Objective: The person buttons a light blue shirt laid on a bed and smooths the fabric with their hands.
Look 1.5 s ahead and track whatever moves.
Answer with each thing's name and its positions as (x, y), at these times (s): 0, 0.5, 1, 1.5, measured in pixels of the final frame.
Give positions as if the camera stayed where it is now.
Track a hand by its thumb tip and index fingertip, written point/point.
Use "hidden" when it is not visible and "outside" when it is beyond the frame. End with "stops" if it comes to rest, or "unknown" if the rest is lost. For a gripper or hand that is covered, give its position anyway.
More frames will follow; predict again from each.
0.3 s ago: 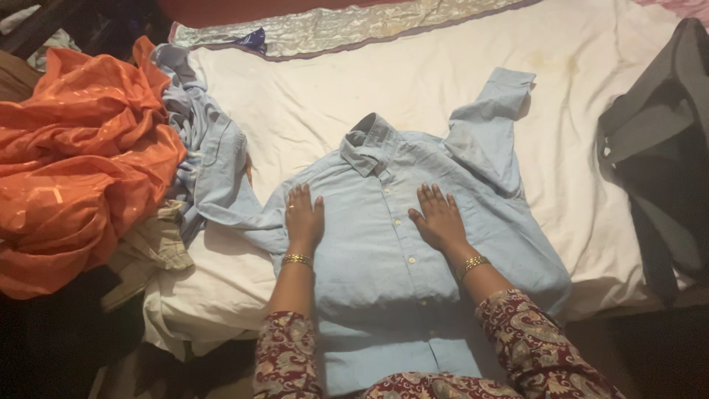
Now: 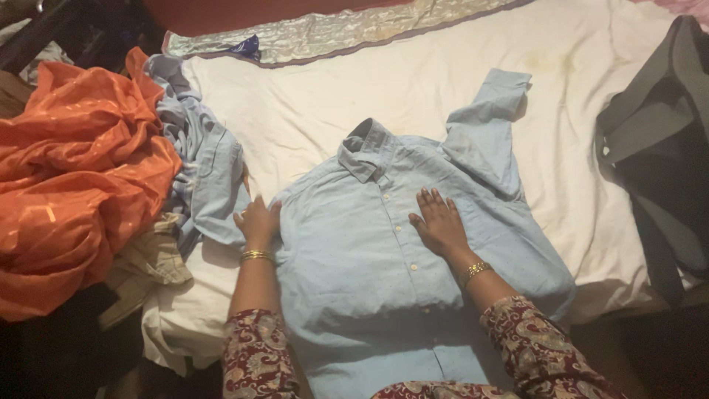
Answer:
left hand: (278, 201)/(260, 197) (267, 208)/(262, 217) (306, 179)/(293, 179) (310, 167)/(304, 168)
right hand: (413, 218)/(420, 194) (413, 218)/(420, 194) (412, 216)/(418, 193) (402, 198)/(411, 174)

